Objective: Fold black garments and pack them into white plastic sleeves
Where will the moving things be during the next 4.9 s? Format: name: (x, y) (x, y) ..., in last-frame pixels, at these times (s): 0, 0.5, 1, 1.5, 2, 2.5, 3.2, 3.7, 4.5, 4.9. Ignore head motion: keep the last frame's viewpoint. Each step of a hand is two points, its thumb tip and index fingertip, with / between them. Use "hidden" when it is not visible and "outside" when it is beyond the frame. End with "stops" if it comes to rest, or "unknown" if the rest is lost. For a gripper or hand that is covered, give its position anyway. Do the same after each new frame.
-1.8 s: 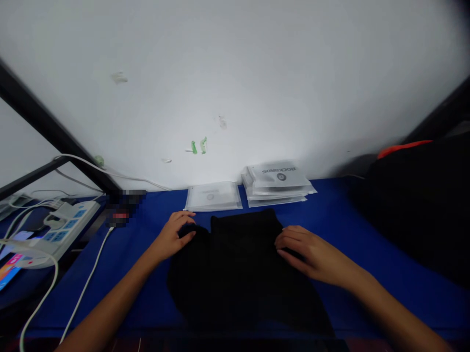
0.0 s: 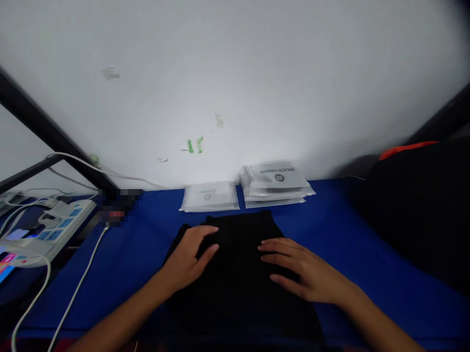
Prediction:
black garment: (238, 261) (236, 260) (247, 261) (247, 256) (246, 242) (241, 246) (220, 247) (217, 240) (213, 229) (221, 212)
white plastic sleeve: (210, 197) (210, 197) (210, 197) (210, 197) (210, 197) (207, 196) (215, 215) (213, 212) (213, 215) (219, 216)
left hand: (214, 245)/(217, 230) (206, 242)/(199, 244) (234, 279)/(238, 251) (231, 252)/(236, 248) (215, 219)/(217, 217) (188, 207)/(196, 206) (204, 249)/(229, 222) (205, 237)/(227, 219) (195, 239)/(206, 227) (195, 242)/(205, 244)
right hand: (274, 279)/(260, 263) (278, 267)/(266, 255) (279, 265)/(266, 253) (272, 270)/(257, 247) (264, 248)/(248, 235) (264, 255)/(242, 234) (232, 239)/(220, 229) (221, 233)/(212, 223) (219, 223)/(211, 216) (201, 245)/(198, 245)

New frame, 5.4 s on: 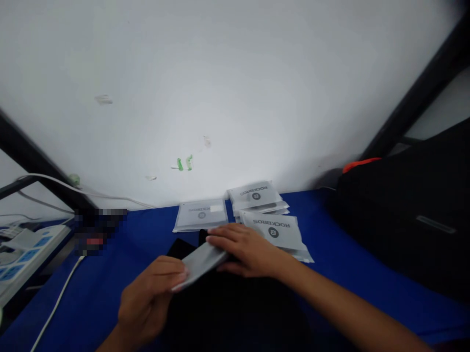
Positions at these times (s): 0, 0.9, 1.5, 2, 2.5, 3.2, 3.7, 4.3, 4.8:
black garment: (231, 308) (231, 308) (218, 284) (204, 273) (213, 270) (198, 263) (192, 268) (194, 269) (199, 251)
white plastic sleeve: (201, 262) (269, 223) (282, 223) stops
left hand: (173, 281)/(184, 280) (202, 325)/(210, 277) outside/(188, 328) (162, 287)/(168, 280) (194, 250)/(195, 241) (167, 284)/(174, 268) (145, 266)/(146, 269) (149, 283)/(143, 276) (156, 241)/(150, 229)
right hand: (220, 264)/(208, 239) (287, 242)/(269, 234) (276, 341)/(260, 315) (271, 272)/(250, 262) (245, 233)/(238, 230) (251, 273)/(251, 276) (242, 276)/(242, 282) (245, 274)/(241, 278) (239, 289)/(228, 274)

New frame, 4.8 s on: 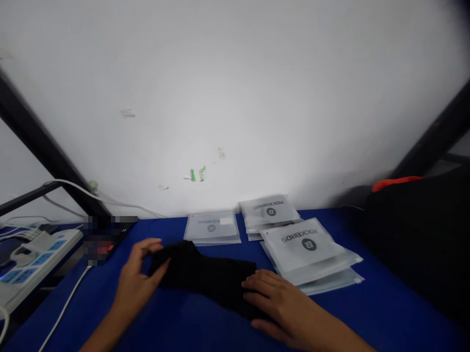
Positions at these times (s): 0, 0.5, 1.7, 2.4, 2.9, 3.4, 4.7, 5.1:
black garment: (213, 278) (214, 281) (222, 289) (211, 310) (229, 313) (224, 311) hidden (239, 255)
white plastic sleeve: (211, 228) (211, 228) (211, 228) (211, 228) (211, 228) (212, 230) (219, 269) (229, 260)
left hand: (165, 255)/(160, 241) (177, 272)/(172, 254) (224, 312)/(227, 285) (202, 320)/(188, 312) (225, 318)/(217, 323) (197, 244)/(201, 242) (209, 311)/(224, 275) (210, 291)/(208, 299)
right hand: (255, 326)/(241, 302) (256, 327)/(242, 302) (257, 316)/(236, 293) (250, 327)/(235, 298) (248, 336)/(221, 284) (240, 309)/(225, 302) unknown

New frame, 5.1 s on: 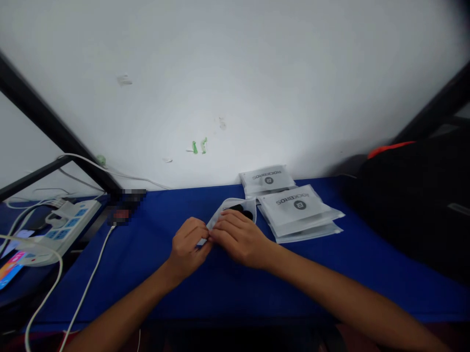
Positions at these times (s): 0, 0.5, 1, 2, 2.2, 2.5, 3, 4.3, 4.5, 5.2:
black garment: (238, 210) (224, 218) (209, 227) hidden hidden hidden hidden hidden hidden hidden
white plastic sleeve: (229, 212) (214, 220) (210, 225) (227, 225) (227, 226) (226, 225) (222, 232) (285, 192) (286, 193) (285, 189)
left hand: (215, 234)/(213, 240) (193, 225)/(195, 230) (179, 214)/(179, 213) (227, 215)/(226, 218) (228, 215)/(228, 219) (226, 216)/(225, 216) (215, 219)/(221, 223) (228, 228)/(229, 225) (228, 227)/(228, 224) (223, 224)/(223, 210)
right hand: (214, 236)/(211, 236) (235, 210)/(233, 210) (245, 217)/(242, 214) (245, 216)/(237, 213) (237, 219)/(230, 218) (235, 218)/(231, 213) (231, 219)/(228, 222) (293, 226)/(284, 201) (289, 225)/(285, 198) (224, 241)/(224, 219)

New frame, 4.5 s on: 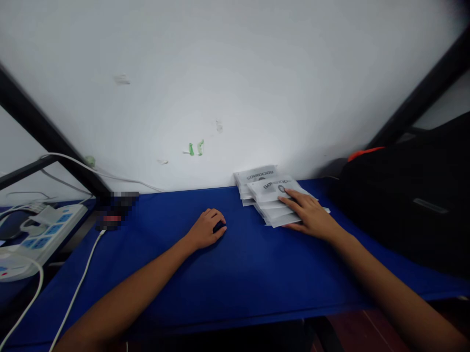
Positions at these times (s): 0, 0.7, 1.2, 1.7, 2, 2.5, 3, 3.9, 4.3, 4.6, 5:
white plastic sleeve: (279, 193) (278, 188) (278, 188) (278, 188) (278, 188) (278, 188) (278, 188) (273, 186) (243, 194) (221, 209) (214, 207)
left hand: (225, 227)/(225, 224) (220, 224)/(219, 210) (221, 226)/(219, 209) (220, 225)/(219, 208) (220, 225)/(219, 209) (220, 225)/(219, 208) (221, 225)/(218, 209) (221, 226)/(218, 210) (223, 227)/(230, 216) (211, 218)/(219, 217) (228, 233)/(231, 233)
right hand: (282, 223)/(279, 197) (222, 240)/(220, 219) (223, 242)/(219, 220) (224, 243)/(220, 220) (224, 243)/(221, 219) (224, 243)/(220, 220) (240, 233)/(227, 230) (283, 198)/(278, 187) (255, 203)/(248, 200) (238, 218)/(230, 215) (237, 228)/(233, 235)

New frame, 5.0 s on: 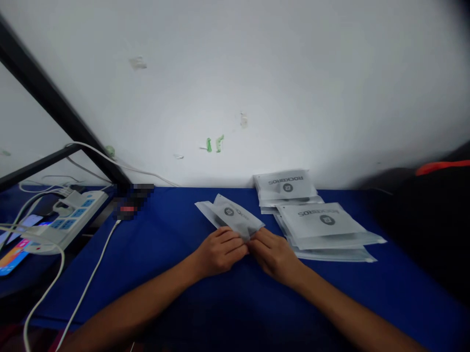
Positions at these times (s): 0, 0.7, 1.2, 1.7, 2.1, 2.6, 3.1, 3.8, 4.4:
black garment: hidden hidden (234, 225) (228, 227) (223, 272) (233, 258) (238, 249) (224, 237) (224, 249)
white plastic sleeve: (230, 216) (238, 215) (234, 213) (231, 212) (231, 215) (233, 199) stops
left hand: (243, 247)/(246, 248) (214, 218)/(211, 212) (216, 215)/(219, 213) (218, 218)/(224, 216) (216, 224)/(224, 215) (231, 212)/(231, 203) (210, 261)/(233, 234) (180, 218)/(179, 199) (192, 217)/(190, 207)
right hand: (253, 245)/(248, 251) (266, 229)/(262, 228) (262, 238)/(248, 232) (235, 226)/(229, 215) (235, 279)/(227, 277) (265, 260)/(246, 256) (268, 246)/(252, 242) (279, 243)/(257, 237) (283, 242)/(268, 240)

